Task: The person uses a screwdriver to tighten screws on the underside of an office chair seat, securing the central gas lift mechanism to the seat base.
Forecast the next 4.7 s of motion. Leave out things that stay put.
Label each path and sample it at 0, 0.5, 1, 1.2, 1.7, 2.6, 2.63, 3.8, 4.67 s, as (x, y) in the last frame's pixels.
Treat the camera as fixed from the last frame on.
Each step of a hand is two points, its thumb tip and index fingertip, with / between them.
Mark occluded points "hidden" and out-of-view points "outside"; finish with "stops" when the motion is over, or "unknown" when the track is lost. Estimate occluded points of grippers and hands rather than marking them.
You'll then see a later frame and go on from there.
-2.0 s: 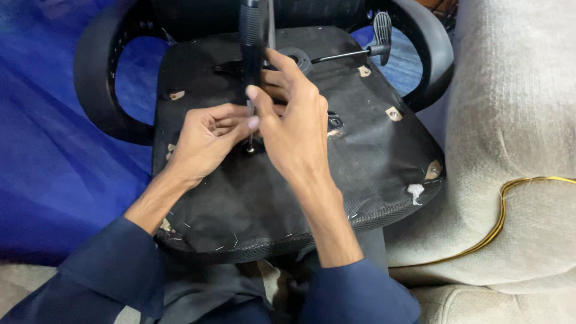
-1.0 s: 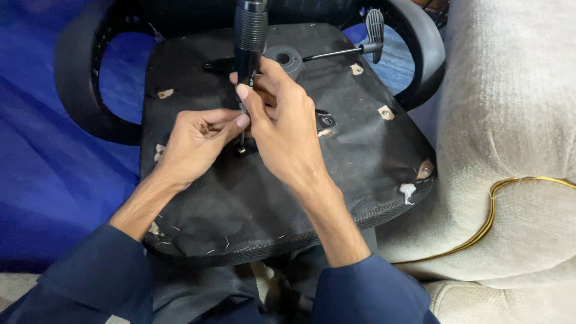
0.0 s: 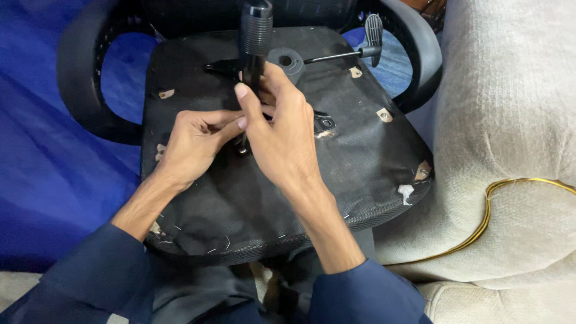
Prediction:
black-handled screwdriver: (252, 72) (253, 73) (253, 74) (252, 74) (235, 74) stops
right hand: (238, 84)/(246, 62) (234, 81)/(245, 64) (241, 85)/(255, 52) (237, 94)/(254, 70) (231, 95)/(248, 55) (232, 85)/(224, 61) (231, 85)/(224, 61) (227, 83)/(232, 47) (223, 90)/(233, 52)

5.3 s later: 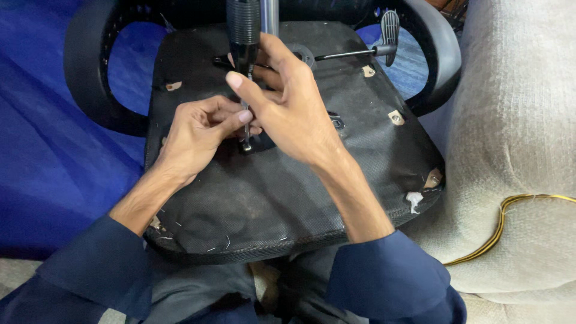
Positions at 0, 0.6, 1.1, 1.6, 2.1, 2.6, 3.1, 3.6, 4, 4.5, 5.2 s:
left hand: (248, 113)/(254, 116) (247, 112)/(257, 108) (247, 111)/(258, 107) (252, 113)/(261, 112) (250, 111)/(259, 106) (249, 110)/(257, 102) (253, 113)/(259, 107) (249, 111)/(256, 101) (249, 116)/(253, 105) (250, 113)/(255, 105) (251, 112)/(257, 102)
right hand: (237, 80)/(243, 46) (238, 75)/(242, 40) (235, 73)/(237, 38) (230, 68)/(237, 43) (237, 71)/(243, 27) (239, 67)/(251, 20) (243, 75)/(252, 31) (240, 69)/(248, 23) (226, 68)/(251, 21) (232, 71)/(242, 34) (243, 70)/(251, 25)

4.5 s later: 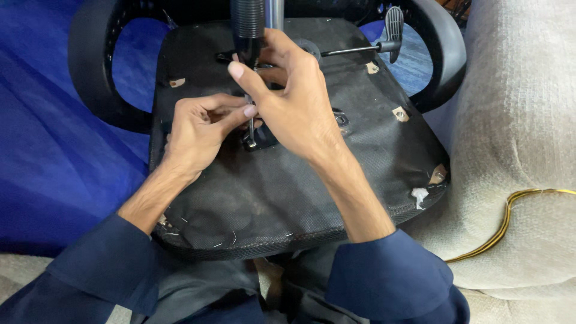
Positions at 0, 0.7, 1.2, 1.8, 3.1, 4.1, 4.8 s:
right hand: (235, 68)/(244, 31) (245, 67)/(254, 22) (247, 68)/(260, 20) (242, 70)/(251, 28) (229, 82)/(250, 44) (230, 80)/(262, 33) (240, 73)/(253, 36)

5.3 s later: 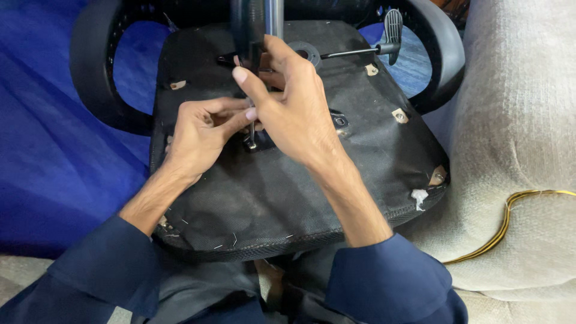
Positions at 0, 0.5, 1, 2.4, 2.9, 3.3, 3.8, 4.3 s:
black-handled screwdriver: (250, 63) (251, 61) (255, 63) (237, 65) (252, 68) (249, 65) (264, 69) (256, 66)
left hand: (253, 114)/(258, 104) (253, 112)/(259, 103) (254, 113)/(259, 103) (249, 116)/(251, 106) (255, 121)/(256, 108) stops
right hand: (242, 75)/(258, 39) (243, 71)/(252, 33) (243, 73)/(252, 43) (229, 80)/(248, 45) (234, 89)/(251, 77) (237, 81)/(263, 44) (244, 78)/(255, 58) (249, 78)/(261, 42)

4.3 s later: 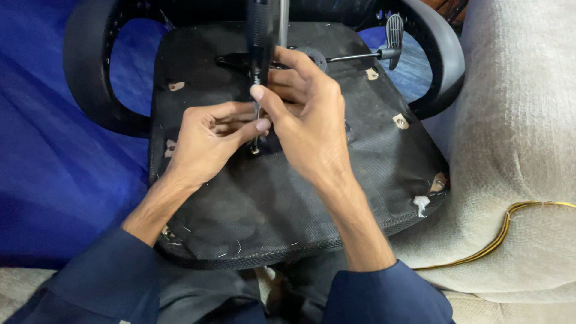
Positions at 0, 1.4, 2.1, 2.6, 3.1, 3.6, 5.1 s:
black-handled screwdriver: (259, 70) (270, 65) (257, 67) (249, 66) (255, 68) stops
right hand: (253, 84)/(266, 47) (253, 75)/(264, 58) (244, 83)/(271, 34) (242, 79)/(262, 27) (252, 85)/(261, 46) (253, 89)/(266, 47) (250, 87)/(258, 51)

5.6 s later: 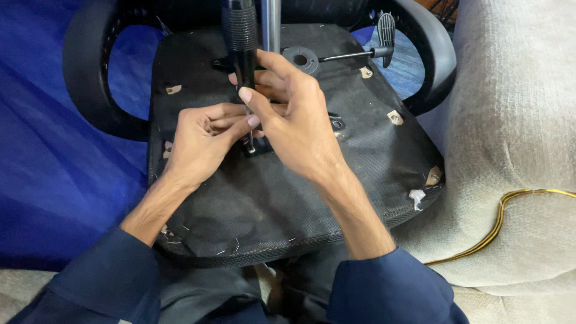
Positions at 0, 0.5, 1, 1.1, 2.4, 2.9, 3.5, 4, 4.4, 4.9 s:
black-handled screwdriver: (245, 71) (254, 70) (250, 69) (251, 70) (257, 79) (254, 77) (252, 75) (257, 73) (257, 72) (259, 78)
right hand: (242, 88)/(251, 48) (245, 86)/(247, 59) (247, 92)/(254, 53) (243, 87)/(255, 48) (235, 98)/(256, 88) (238, 101)/(257, 77) (235, 95)/(256, 71) (242, 89)/(262, 57) (246, 92)/(273, 50) (243, 91)/(265, 70)

